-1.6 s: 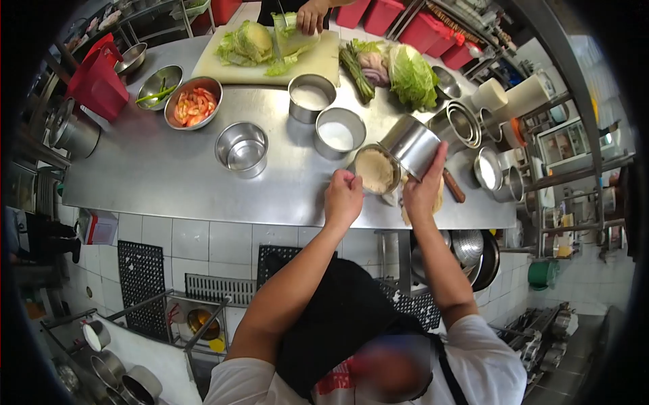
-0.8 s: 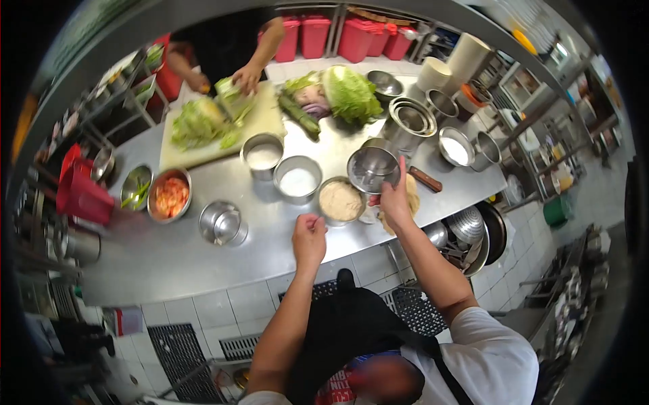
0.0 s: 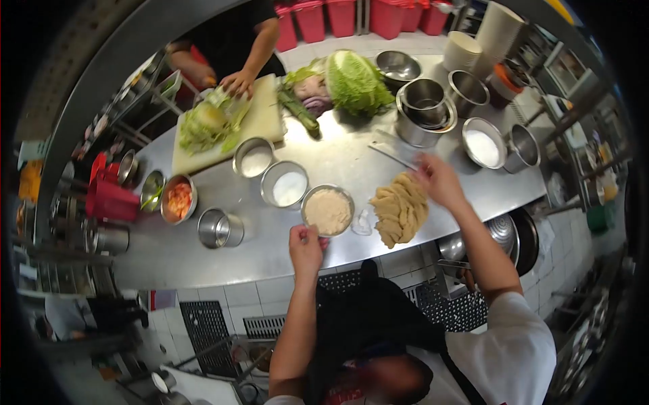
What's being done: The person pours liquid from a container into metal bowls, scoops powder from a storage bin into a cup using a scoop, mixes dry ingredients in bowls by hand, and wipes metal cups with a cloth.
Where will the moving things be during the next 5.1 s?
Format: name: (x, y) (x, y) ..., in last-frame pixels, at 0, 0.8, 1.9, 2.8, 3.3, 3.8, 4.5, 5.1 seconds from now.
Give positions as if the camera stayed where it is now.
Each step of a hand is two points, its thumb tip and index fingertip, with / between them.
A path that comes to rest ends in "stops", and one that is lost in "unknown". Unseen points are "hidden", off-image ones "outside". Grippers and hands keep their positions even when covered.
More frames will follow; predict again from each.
steel cup of beige powder: (328, 211) (304, 238) (309, 242) (308, 244) (308, 242) (304, 237) (309, 235) (313, 233)
crumpled white tissue: (363, 222) (301, 213) (316, 219) (328, 232) (331, 236) (332, 244) (294, 213) (319, 216)
left hand: (312, 226)/(311, 229) (283, 224)/(283, 221) (287, 226)/(289, 221) (281, 232)/(286, 228) (285, 230)/(286, 226) (280, 229)/(284, 225) (285, 218)/(288, 211) (283, 228)/(286, 225)
right hand: (414, 170)/(420, 157) (312, 209)/(303, 209) (322, 227)/(324, 224) (331, 238)/(332, 235) (333, 237)/(328, 235) (336, 247)/(331, 242) (308, 218)/(300, 219) (329, 224)/(329, 219)

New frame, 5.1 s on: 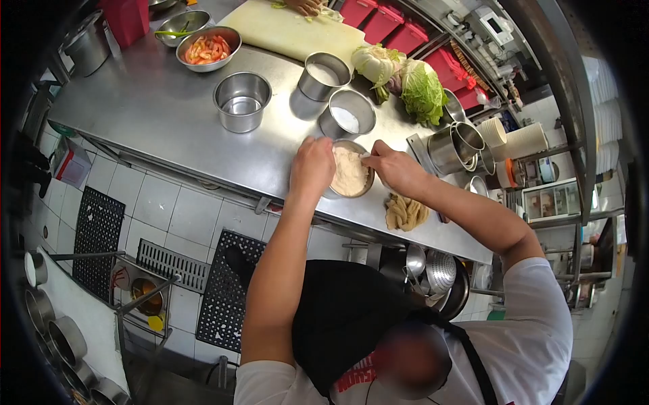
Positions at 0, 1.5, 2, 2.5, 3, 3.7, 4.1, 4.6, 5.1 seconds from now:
steel cup of beige powder: (347, 170) (354, 173) (355, 175) (355, 179) (353, 175) (339, 160) (339, 159) (339, 159) (332, 164)
crumpled white tissue: (364, 158) hidden hidden hidden hidden (351, 200) (467, 154) (457, 146) hidden
left hand: (330, 144)/(329, 144) (345, 147)/(340, 152) (349, 147)/(344, 153) (349, 150)/(344, 155) (336, 153)/(334, 158) (319, 145)/(315, 141) (291, 183)/(288, 188) (315, 177)/(312, 187) (308, 175)/(308, 187)
right hand: (376, 169)/(374, 166) (381, 168)/(373, 165) (384, 172)/(378, 170) (382, 181)/(381, 180) (382, 188)/(376, 186) (365, 193)/(359, 184) (479, 154)/(478, 147) (472, 148)/(475, 147) (482, 135)/(477, 135)

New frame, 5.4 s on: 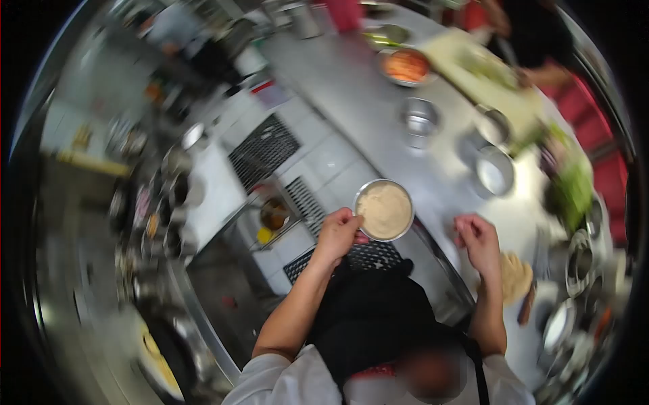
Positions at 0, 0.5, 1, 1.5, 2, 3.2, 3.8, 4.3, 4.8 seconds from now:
steel cup of beige powder: (383, 210) (194, 226) (196, 197) (203, 152) (202, 157) (208, 169) stops
empty steel cup: (420, 119) (420, 119) (420, 119) (420, 119) (420, 119) (420, 119) (420, 119) (427, 133) (402, 128)
tan cloth: (513, 278) (513, 278) (513, 278) (513, 278) (513, 278) (513, 278) (513, 278) (505, 274) (417, 131)
left hand: (360, 216)/(359, 224) (196, 238)/(198, 242) (195, 209)/(198, 210) (203, 163)/(205, 163) (203, 169)/(205, 170) (208, 181)/(215, 184) (392, 128)/(384, 118) (412, 120)/(412, 107) (406, 131)/(407, 105)
right hand: (459, 224)/(455, 224) (328, 242)/(334, 241) (334, 247)/(341, 249) (382, 259)/(383, 263) (388, 227)/(389, 232) (377, 278)/(381, 283) (511, 274)/(518, 273) (506, 278)/(517, 267) (402, 157)/(406, 149)

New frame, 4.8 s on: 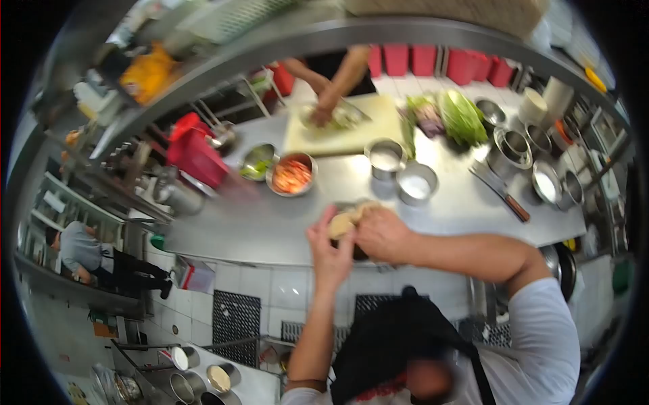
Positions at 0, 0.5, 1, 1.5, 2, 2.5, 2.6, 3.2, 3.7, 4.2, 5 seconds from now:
empty steel cup: (348, 231) (336, 242) (344, 225) (344, 225) (344, 225) (344, 225) (344, 225) (362, 306) (441, 359) (508, 366) (573, 351)
tan cloth: (350, 219) (370, 270) (467, 215) stops
white paper napkin: hidden (97, 142) (97, 142) (112, 132) (96, 120) (215, 194) (252, 210) (385, 302) (454, 353) (494, 379) hidden
left hand: (352, 231)/(334, 212) (316, 238)/(315, 229) (250, 214)/(245, 209) (107, 131)/(108, 133) (81, 126)/(83, 123) (196, 209)/(202, 192) (247, 235)/(257, 224) (372, 284)/(389, 283) (473, 368)/(451, 365) (527, 378)/(505, 374) (588, 347)/(572, 352)
right hand: (363, 247)/(361, 240) (368, 274)/(354, 265) (457, 241)/(458, 227) (365, 255)/(368, 243) (327, 240)/(330, 231) (215, 231)/(223, 204) (257, 239)/(261, 217) (376, 329)/(376, 325) (442, 354)/(439, 343) (507, 366)/(507, 361) (572, 353)/(573, 345)

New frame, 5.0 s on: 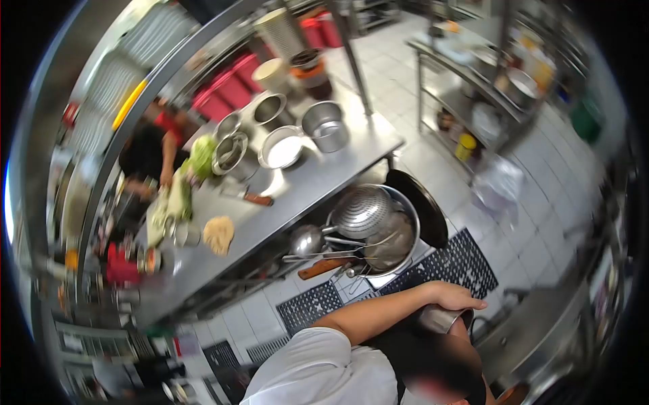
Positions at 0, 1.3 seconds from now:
empty steel cup: (444, 317) (453, 108)
left hand: (485, 304)/(458, 312) (442, 91)/(453, 102)
right hand: (435, 324)/(432, 311) (469, 99)/(464, 99)

